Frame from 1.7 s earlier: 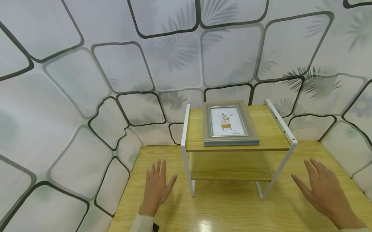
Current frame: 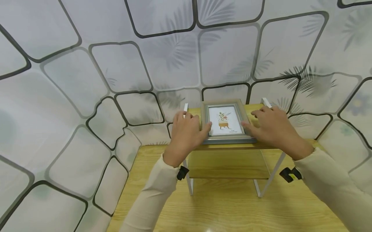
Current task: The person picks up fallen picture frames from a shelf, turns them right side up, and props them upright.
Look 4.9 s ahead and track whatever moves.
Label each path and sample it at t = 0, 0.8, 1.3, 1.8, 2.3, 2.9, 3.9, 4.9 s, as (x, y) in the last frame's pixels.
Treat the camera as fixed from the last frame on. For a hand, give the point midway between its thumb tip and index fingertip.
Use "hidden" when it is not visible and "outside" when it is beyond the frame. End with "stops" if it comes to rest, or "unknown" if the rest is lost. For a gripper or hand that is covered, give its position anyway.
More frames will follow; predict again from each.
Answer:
silver picture frame with plant print: (226, 121) (225, 121) (224, 120) (225, 118) (225, 112) (226, 105) (229, 97) (232, 98)
left hand: (204, 129) (201, 130) (201, 129) (200, 127) (201, 125) (207, 117) (206, 111) (206, 113)
right hand: (247, 119) (244, 126) (244, 125) (243, 125) (243, 115) (247, 112) (251, 107) (252, 108)

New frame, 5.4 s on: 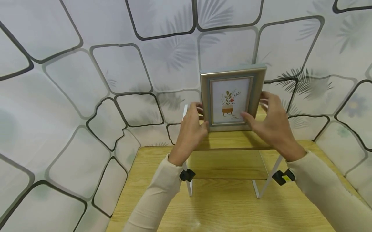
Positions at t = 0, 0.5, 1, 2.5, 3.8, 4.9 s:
left hand: (205, 114) (206, 113) (206, 111) (217, 119) (221, 121) (229, 125)
right hand: (250, 103) (233, 76) (219, 79) (220, 77) (231, 75) (234, 75)

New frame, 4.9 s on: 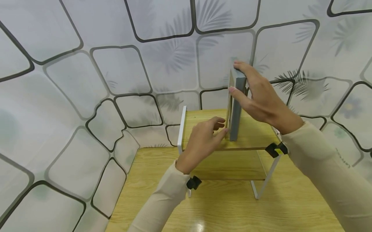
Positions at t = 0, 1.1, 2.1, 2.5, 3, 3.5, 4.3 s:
silver picture frame with plant print: (236, 101) (229, 100) (218, 104) stops
left hand: (227, 126) (214, 124) (203, 126) (202, 125) (210, 119) (223, 122) (221, 122)
right hand: (232, 76) (221, 77) (202, 82) (200, 82) (205, 68) (204, 66) (208, 69)

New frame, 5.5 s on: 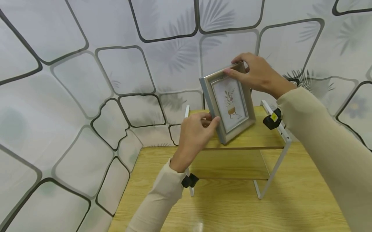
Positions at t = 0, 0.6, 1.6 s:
right hand: (229, 66) (244, 66) (252, 69)

